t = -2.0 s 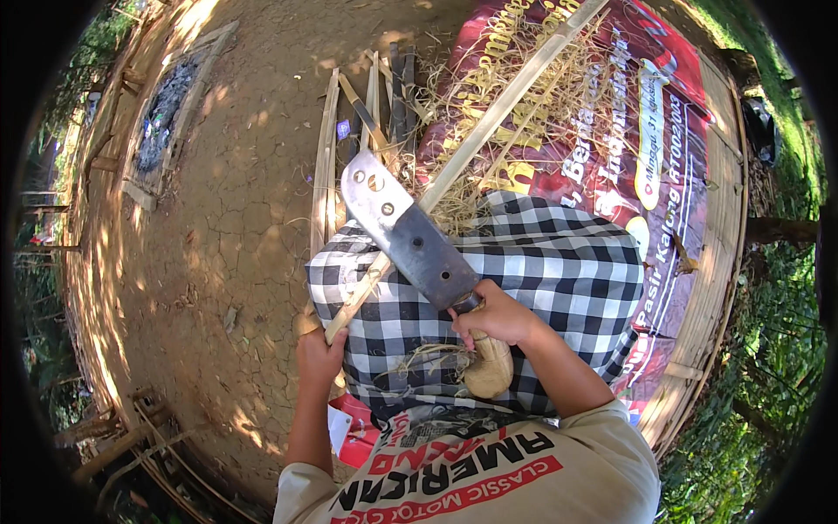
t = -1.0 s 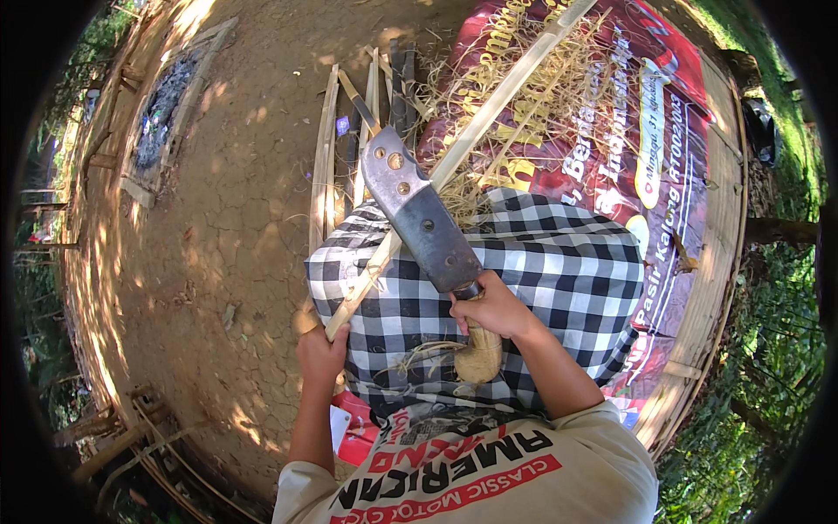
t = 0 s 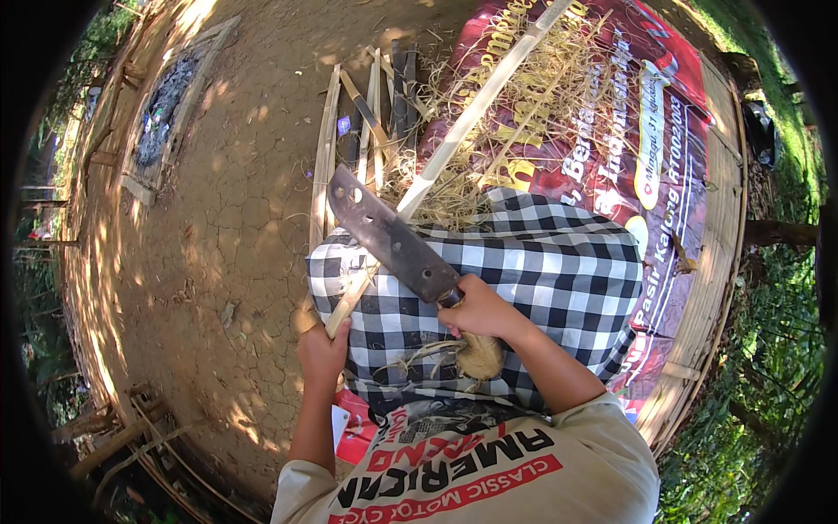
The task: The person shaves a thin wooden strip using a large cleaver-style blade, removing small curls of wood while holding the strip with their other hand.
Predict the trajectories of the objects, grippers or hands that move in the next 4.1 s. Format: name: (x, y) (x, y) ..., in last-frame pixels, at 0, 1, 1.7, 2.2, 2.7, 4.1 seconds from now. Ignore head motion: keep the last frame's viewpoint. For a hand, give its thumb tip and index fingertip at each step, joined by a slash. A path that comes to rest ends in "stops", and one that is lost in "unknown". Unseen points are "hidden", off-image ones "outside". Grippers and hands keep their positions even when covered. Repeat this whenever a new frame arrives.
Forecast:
cleaver with wooden handle: (409, 258) (399, 276) (405, 285) (468, 232) (553, 206) (520, 216)
long thin bamboo strip: (435, 168) (427, 168) (425, 166) (461, 153) (493, 219) (476, 212)
right hand: (442, 318)/(442, 311) (435, 324)/(435, 318) (448, 336)/(447, 330) (488, 309)/(490, 298) (542, 275)/(543, 262) (516, 289)/(518, 280)

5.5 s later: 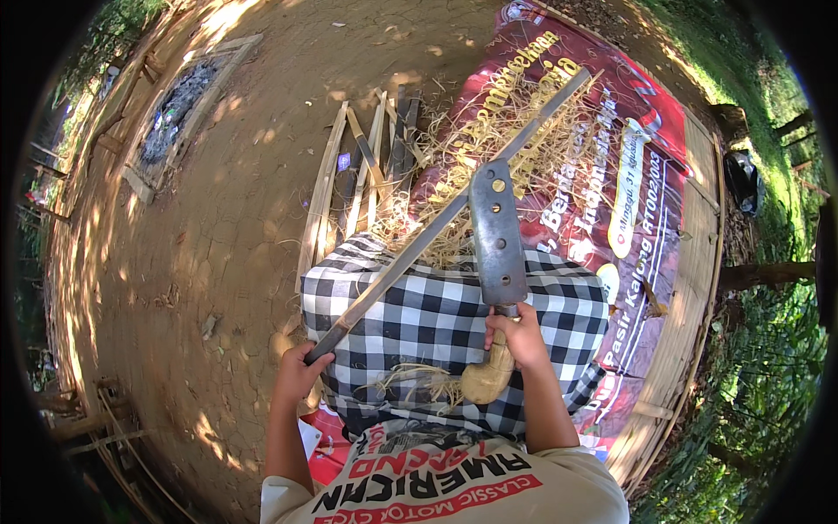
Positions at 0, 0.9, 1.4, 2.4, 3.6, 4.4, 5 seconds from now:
cleaver with wooden handle: (500, 257) (440, 278) (455, 269) (566, 273) (597, 268) (612, 230) (397, 283)
long thin bamboo strip: (439, 225) (448, 205) (435, 184) (380, 286) (402, 321) (390, 315) (355, 317)
left hand: (331, 357)/(319, 362) (330, 354)/(318, 359) (343, 348)/(335, 356) (447, 290)/(442, 278) (447, 373)/(448, 351) (333, 347)/(322, 344) (336, 358)/(328, 370)
right hand: (487, 319)/(490, 314) (448, 345)/(455, 338) (459, 348)/(462, 343) (507, 323)/(512, 315) (542, 309)/(555, 299) (559, 268)/(565, 262) (462, 301)/(464, 277)

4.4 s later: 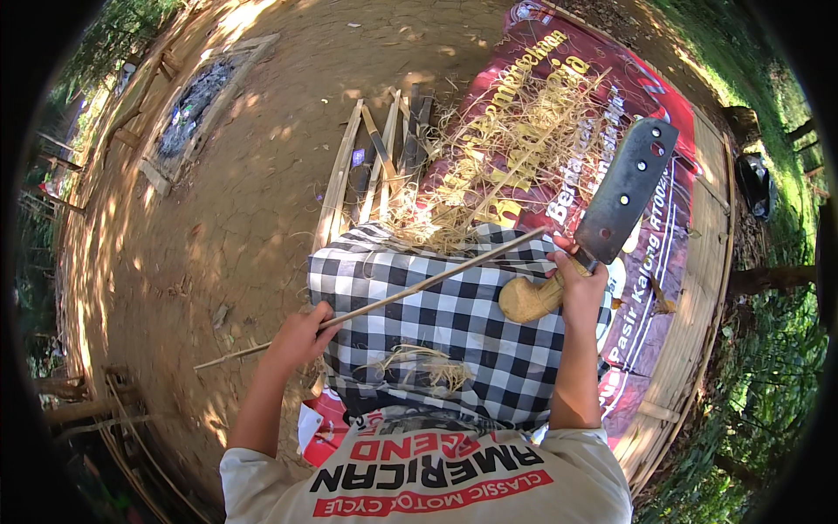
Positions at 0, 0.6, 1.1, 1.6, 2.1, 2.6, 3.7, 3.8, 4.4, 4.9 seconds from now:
cleaver with wooden handle: (611, 215) (398, 262) (387, 257) (402, 254) (526, 168) (449, 190) (390, 257) (389, 259) (402, 268) (518, 161)
long thin bamboo strip: (393, 297) (360, 300) (360, 306) (360, 312) (368, 296) (364, 295) (361, 302) (361, 305) (359, 316) (371, 294)
left hand: (336, 327)/(325, 323) (339, 339)/(331, 351) (344, 344)/(337, 352) (346, 346)/(335, 356) (345, 347)/(337, 356) (342, 340)/(333, 359) (342, 335)/(331, 367) stops
right hand: (558, 253)/(564, 247) (461, 282)/(462, 257) (442, 267)/(441, 256) (452, 258)/(454, 246) (541, 209)/(549, 206) (491, 223)/(495, 208) (437, 269)/(438, 253) (437, 269)/(437, 254) (447, 259)/(447, 247) (530, 204)/(536, 202)

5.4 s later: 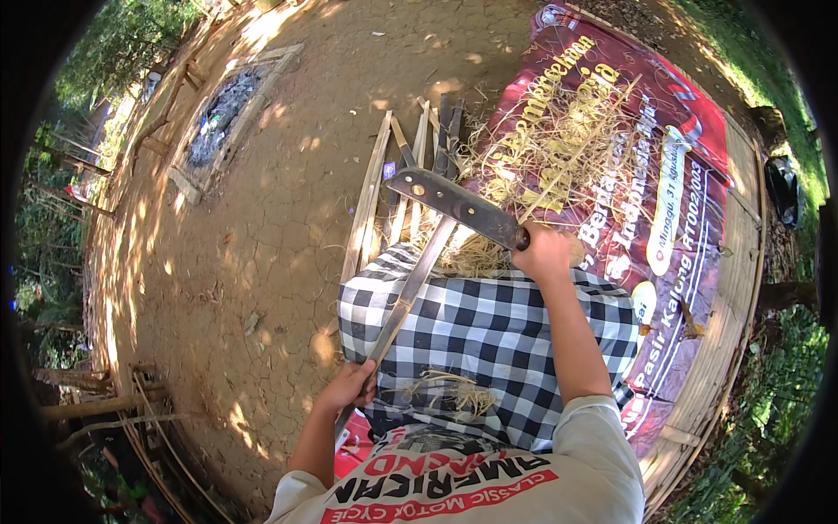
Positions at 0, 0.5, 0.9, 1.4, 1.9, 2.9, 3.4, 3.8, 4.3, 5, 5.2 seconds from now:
cleaver with wooden handle: (475, 214) (424, 258) (408, 274) (546, 178) (497, 171) (453, 225) (455, 236) (442, 274) (465, 225) (450, 254) (448, 268)
left hand: (373, 359)/(368, 389) (371, 368)/(366, 376) (373, 368)/(368, 374) (368, 377)/(362, 379) (366, 367)/(365, 386) (376, 356)/(368, 374) stops
right hand: (519, 243)/(525, 230) (478, 280)/(481, 267) (458, 284)/(460, 271) (558, 220)/(564, 221) (513, 227)/(520, 226) (476, 269)/(477, 263) (495, 282)/(495, 273) (488, 307)/(495, 291) (496, 282)/(496, 271) (486, 301)/(494, 288) (483, 316)/(492, 299)

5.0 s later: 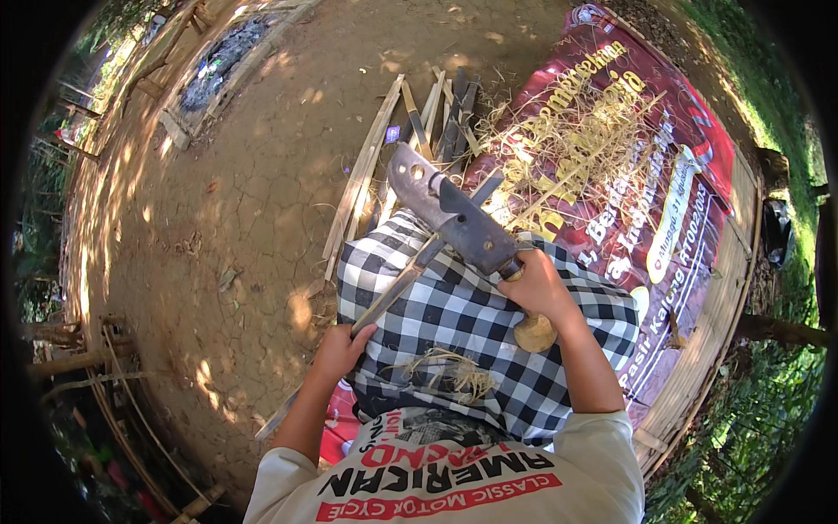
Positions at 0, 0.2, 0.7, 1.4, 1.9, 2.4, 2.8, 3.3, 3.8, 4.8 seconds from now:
cleaver with wooden handle: (469, 228) (463, 243) (458, 238) (475, 229) (495, 223) (494, 221) (504, 226) (520, 215) (498, 227) (475, 243)
right hand: (500, 283)/(508, 270) (493, 297)/(503, 282) (493, 290)/(502, 276) (497, 291)/(503, 286) (500, 294)/(505, 286) (507, 288)/(518, 280) (517, 290)/(526, 282) (519, 285)/(524, 277) (512, 291)/(522, 286) (497, 301)/(509, 294)

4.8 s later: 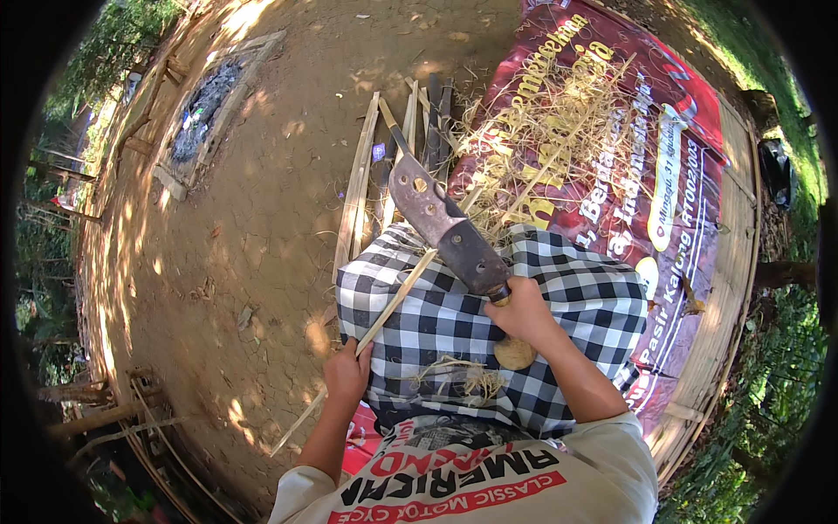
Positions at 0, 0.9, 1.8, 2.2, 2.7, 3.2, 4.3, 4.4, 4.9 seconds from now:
cleaver with wooden handle: (461, 245) (442, 246) (444, 256) (475, 218) (433, 266) (422, 276) (436, 263) (454, 243) (468, 218)
right hand: (493, 299)/(504, 289) (471, 311)/(472, 303) (475, 319)/(475, 313) (486, 290)/(489, 284) (472, 332)/(471, 321) (463, 333)/(463, 328) (468, 327)/(471, 322) (476, 314)/(480, 311) (496, 290)/(506, 283)

